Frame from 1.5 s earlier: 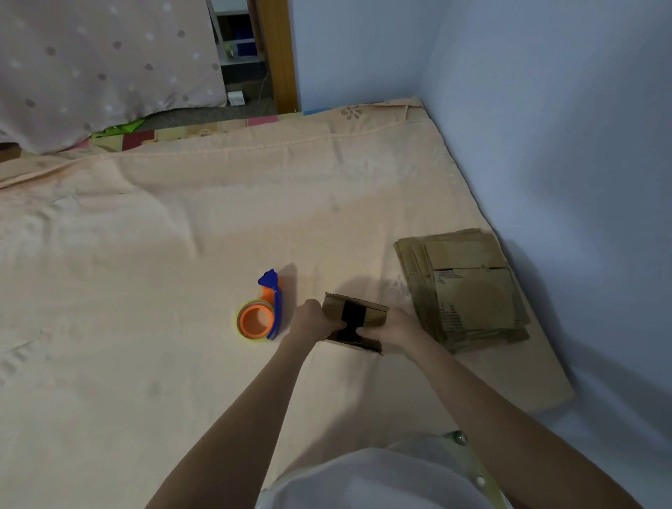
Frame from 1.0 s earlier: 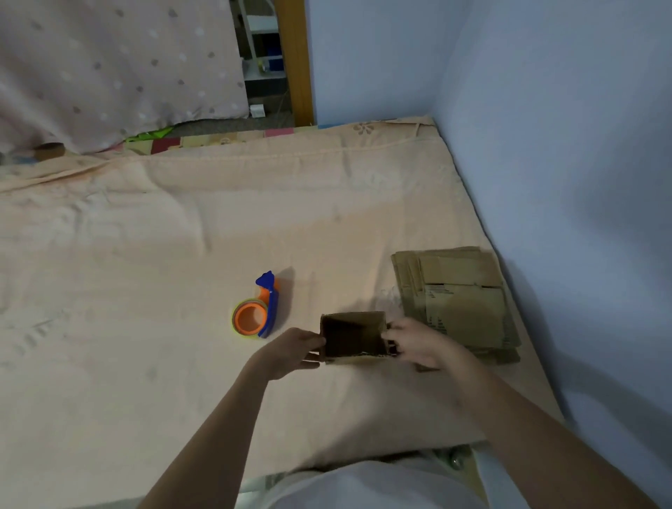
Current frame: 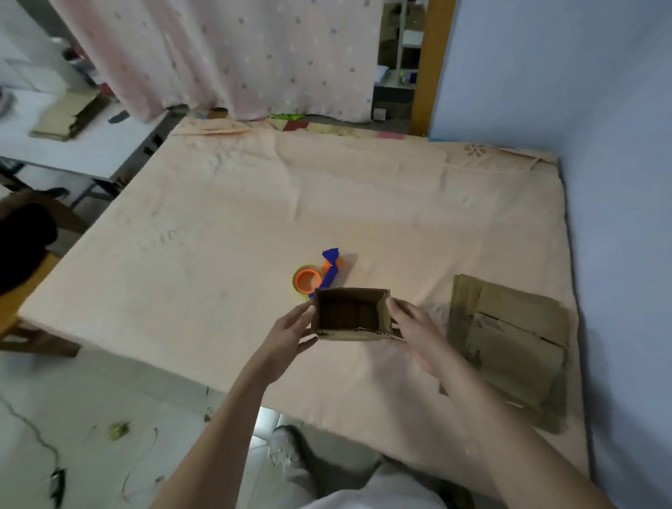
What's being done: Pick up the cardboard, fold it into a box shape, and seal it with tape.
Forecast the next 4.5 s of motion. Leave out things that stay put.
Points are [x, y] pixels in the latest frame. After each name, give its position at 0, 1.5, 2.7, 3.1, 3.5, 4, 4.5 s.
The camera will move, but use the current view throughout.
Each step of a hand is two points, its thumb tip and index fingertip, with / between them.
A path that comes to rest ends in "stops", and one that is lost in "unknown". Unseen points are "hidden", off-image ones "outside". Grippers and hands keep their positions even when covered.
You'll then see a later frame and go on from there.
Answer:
small brown cardboard box: [353, 314] [91, 259] [169, 164] [176, 169] [174, 164] stops
left hand: [312, 308]/[323, 301] [4, 252]/[27, 252] [132, 142]/[140, 148] [138, 146]/[149, 154] [129, 136]/[142, 133] [136, 177]/[153, 176] [216, 218]/[230, 215]
right hand: [386, 298]/[381, 300] [84, 234]/[86, 247] [163, 139]/[167, 150] [171, 143]/[174, 156] [142, 139]/[160, 141] [125, 170]/[149, 180] [223, 229]/[244, 239]

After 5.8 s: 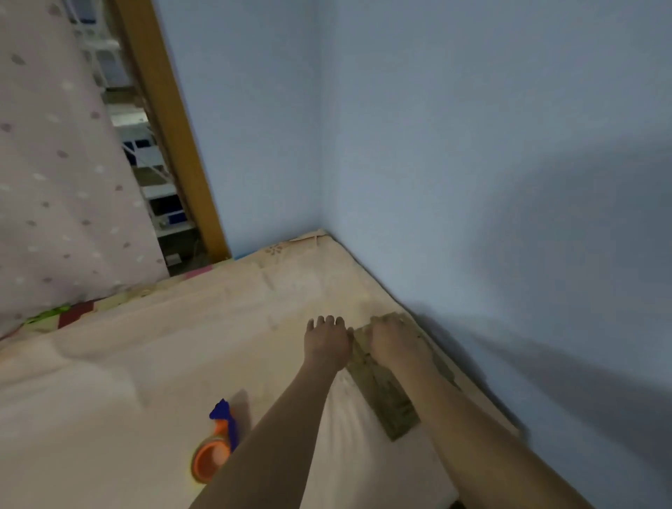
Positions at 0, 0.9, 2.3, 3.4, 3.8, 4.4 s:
brown cardboard box with printed flaps: [404, 362] [396, 361] [357, 353] [298, 439] [296, 442] [300, 446]
left hand: [347, 327]/[337, 325] [365, 344]/[359, 353] [322, 383]/[309, 379] [255, 425]/[245, 423] [256, 432]/[257, 416] [273, 455]/[265, 443]
right hand: [370, 322]/[377, 331] [411, 326]/[418, 337] [363, 333]/[365, 326] [333, 410]/[327, 423] [326, 410]/[322, 414] [315, 427]/[319, 413]

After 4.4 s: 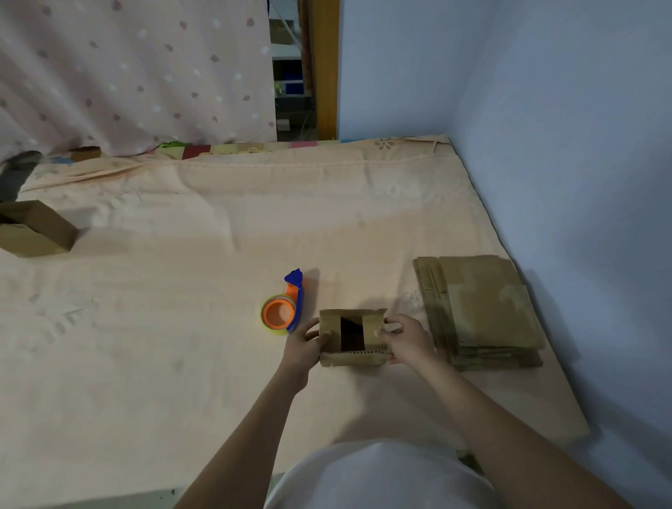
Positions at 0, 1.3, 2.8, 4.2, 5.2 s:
brown cardboard box with printed flaps: [354, 337] [354, 340] [347, 315] [349, 338] [377, 333]
left hand: [330, 334]/[326, 320] [340, 336]/[334, 318] [342, 345]/[332, 297] [321, 339]/[313, 332] [352, 324]/[344, 328]
right hand: [376, 329]/[383, 319] [359, 337]/[380, 320] [354, 351]/[364, 299] [371, 324]/[373, 308] [401, 326]/[401, 300]

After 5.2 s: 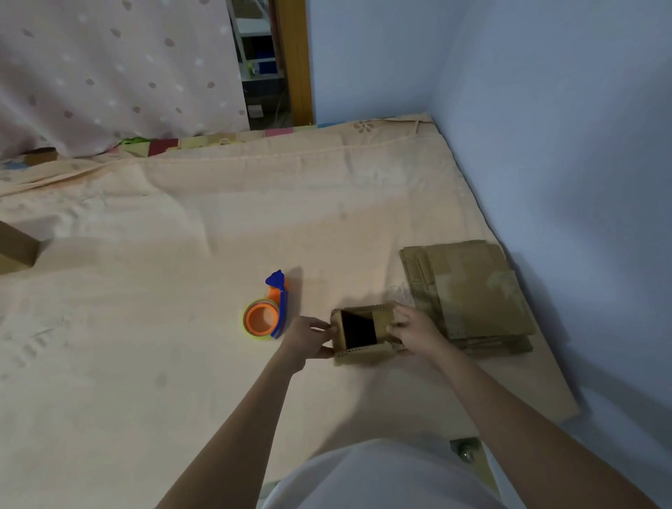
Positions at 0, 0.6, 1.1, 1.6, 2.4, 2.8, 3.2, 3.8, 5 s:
brown cardboard box with printed flaps: [364, 334] [367, 342] [366, 342] [363, 341] [353, 324] [354, 323] [353, 323] [355, 331] [356, 334]
blue and orange tape dispenser: [268, 309] [268, 309] [268, 309] [268, 309] [269, 301] [266, 297] [288, 274] [342, 308] [342, 314]
left hand: [338, 326]/[331, 330] [340, 323]/[334, 338] [342, 335]/[330, 341] [337, 340]/[333, 319] [287, 311]/[279, 307] [272, 316]/[272, 317] [284, 306]/[273, 283] [335, 331]/[327, 309] [323, 327]/[332, 298]
right hand: [389, 325]/[388, 297] [388, 332]/[384, 319] [373, 343]/[379, 322] [370, 363]/[375, 313] [349, 342]/[353, 305] [354, 332]/[355, 299] [352, 332]/[354, 298] [351, 338]/[346, 309] [383, 340]/[363, 320]

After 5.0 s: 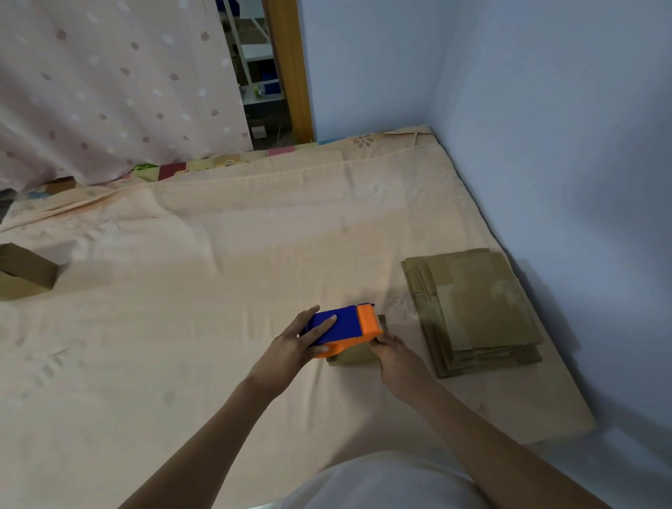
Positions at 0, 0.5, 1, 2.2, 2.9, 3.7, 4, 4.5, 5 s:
blue and orange tape dispenser: [342, 329] [341, 330] [338, 330] [343, 333] [341, 332] [317, 338] stops
left hand: [323, 342]/[331, 313] [322, 343]/[330, 316] [317, 343]/[327, 317] [317, 352]/[328, 323] [312, 355]/[325, 325] [290, 349]/[304, 325] [286, 354]/[303, 330] [289, 349]/[307, 325] [288, 353]/[307, 331]
right hand: [385, 353]/[364, 333] [383, 356]/[367, 333] [376, 322]/[370, 325] [388, 329]/[383, 336] [391, 334]/[386, 333] [400, 329]/[399, 342] [399, 328]/[397, 340] [403, 338]/[400, 346] [392, 332]/[393, 342]

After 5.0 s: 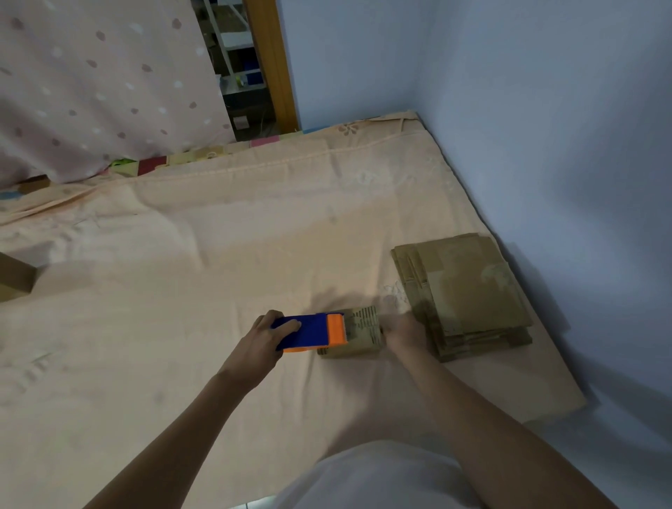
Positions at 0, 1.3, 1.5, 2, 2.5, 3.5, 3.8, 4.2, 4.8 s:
brown cardboard box with printed flaps: [353, 334] [343, 337] [341, 336] [336, 336] [336, 335] [336, 328] [338, 329] [338, 332] [334, 334]
blue and orange tape dispenser: [310, 331] [315, 333] [317, 333] [313, 333] [314, 334] [281, 325] [286, 326] stops
left hand: [278, 347]/[296, 324] [287, 344]/[315, 328] [292, 346]/[317, 330] [287, 345]/[316, 331] [288, 350]/[315, 333] [257, 336]/[283, 323] [261, 335]/[290, 324] stops
right hand: [384, 321]/[385, 331] [365, 325]/[379, 329] [366, 324]/[378, 326] [365, 323]/[377, 328] [365, 323]/[376, 326] [366, 322]/[381, 325] [367, 321]/[381, 325] [329, 366]/[330, 329] [341, 351]/[343, 318]

